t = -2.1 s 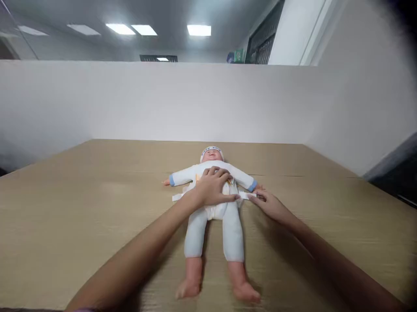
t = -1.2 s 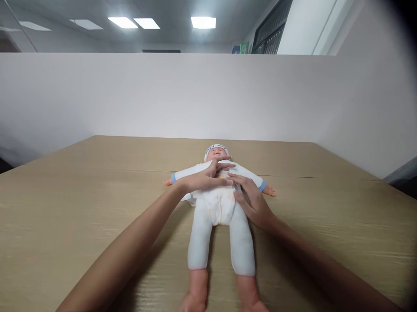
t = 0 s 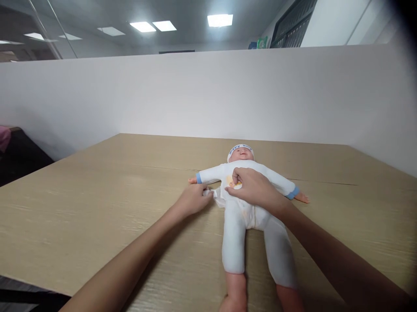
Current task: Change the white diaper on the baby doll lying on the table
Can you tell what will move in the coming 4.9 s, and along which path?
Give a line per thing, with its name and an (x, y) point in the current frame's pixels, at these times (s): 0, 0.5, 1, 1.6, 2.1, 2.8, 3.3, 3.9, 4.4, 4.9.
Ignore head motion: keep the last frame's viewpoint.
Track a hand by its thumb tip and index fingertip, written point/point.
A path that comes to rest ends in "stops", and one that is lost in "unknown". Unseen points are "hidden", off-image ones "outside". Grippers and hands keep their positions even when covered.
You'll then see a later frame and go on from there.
white diaper with orange print: (251, 206) (253, 205) (257, 205) (261, 205) (256, 201) (254, 200) (253, 199) (252, 201) stops
left hand: (213, 192)/(205, 198) (240, 176)/(235, 187) (235, 181)/(231, 175) (250, 196)/(246, 202) (260, 225)/(246, 215) (252, 221)/(248, 224) (249, 220)/(244, 224) (250, 214)/(234, 204) (254, 214)/(245, 214) (251, 209)/(245, 208)
right hand: (230, 187)/(239, 184) (232, 193)/(242, 188) (241, 179)/(252, 183) (266, 194)/(285, 198) (272, 226)/(275, 228) (267, 233)/(263, 224) (263, 231)/(262, 225) (269, 220)/(277, 213) (266, 223)/(264, 218) (268, 217)/(265, 213)

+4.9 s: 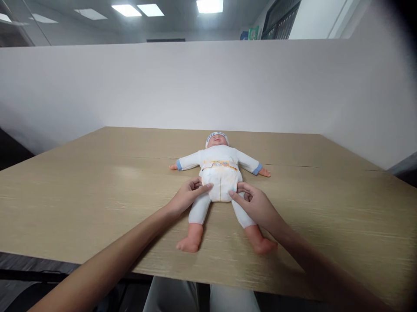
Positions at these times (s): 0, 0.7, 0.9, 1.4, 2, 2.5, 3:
left hand: (213, 184)/(212, 185) (214, 185)/(212, 189) (213, 184)/(212, 188) (212, 183)/(210, 188) (200, 176)/(197, 183) (194, 173)/(192, 161) (196, 164)/(193, 156)
right hand: (230, 191)/(230, 189) (227, 191)/(230, 197) (229, 190)/(229, 193) (231, 189)/(234, 192) (237, 184)/(244, 193) (245, 178)/(251, 175) (245, 168)/(247, 161)

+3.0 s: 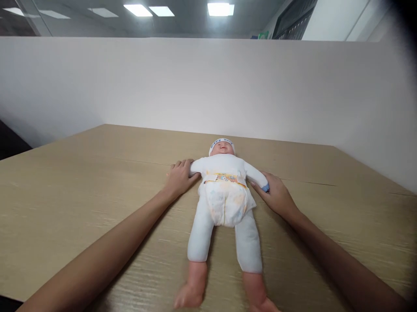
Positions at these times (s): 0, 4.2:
right hand: (254, 183)/(256, 174) outside

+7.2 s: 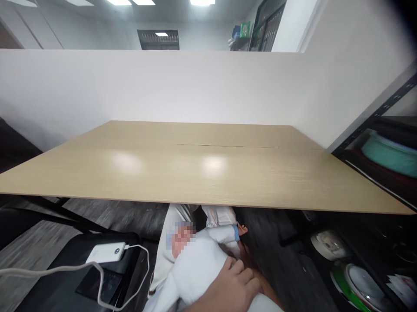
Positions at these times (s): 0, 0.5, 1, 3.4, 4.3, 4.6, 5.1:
baby doll in white clothes: (210, 279) (210, 277) (209, 279) (208, 273) (196, 284) (220, 262) (222, 208)
white diaper with orange print: hidden hidden (209, 216) (219, 215) hidden hidden hidden
left hand: (259, 294)/(251, 289) (260, 292)/(251, 289) (257, 296)/(251, 288) (260, 290)/(251, 284) (170, 281)/(168, 261) (175, 255)/(180, 224) (189, 196)/(187, 183)

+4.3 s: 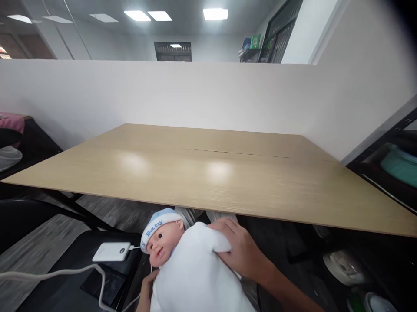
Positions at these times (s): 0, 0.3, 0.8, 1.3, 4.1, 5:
baby doll in white clothes: (202, 293) (228, 271) (229, 215) (221, 173) (220, 153) (220, 153)
left hand: (175, 287)/(173, 265) (181, 260)/(187, 228) (196, 201)/(195, 188) (200, 167)/(194, 163) unknown
right hand: (222, 247)/(208, 230) (254, 227)/(240, 206) (264, 205)/(262, 196) (247, 171)/(245, 167) unknown

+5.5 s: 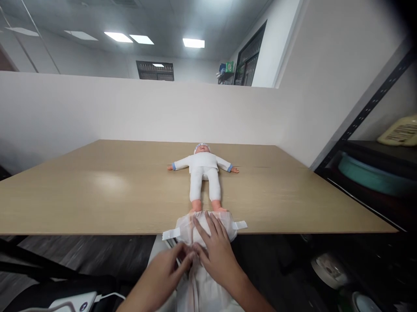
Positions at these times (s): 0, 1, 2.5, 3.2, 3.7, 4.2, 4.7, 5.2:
baby doll in white clothes: (204, 168) (204, 165) (201, 158) stops
white diaper with orange print: (205, 251) (206, 227) (203, 190) (202, 189) (202, 189) (204, 186) (204, 169) (203, 176)
left hand: (195, 256)/(192, 262) (213, 188)/(222, 183) (206, 180)/(211, 169) (186, 197)/(196, 187) (188, 187)/(196, 185) (194, 188)/(196, 187) (202, 157)/(199, 160) (196, 161)/(197, 167)
right hand: (198, 245)/(195, 219) (199, 234)/(197, 210) (216, 179)/(210, 170) (221, 192)/(214, 190) (219, 192)/(212, 186) (217, 189)/(212, 189) (212, 158)/(212, 164) (213, 164)/(212, 170)

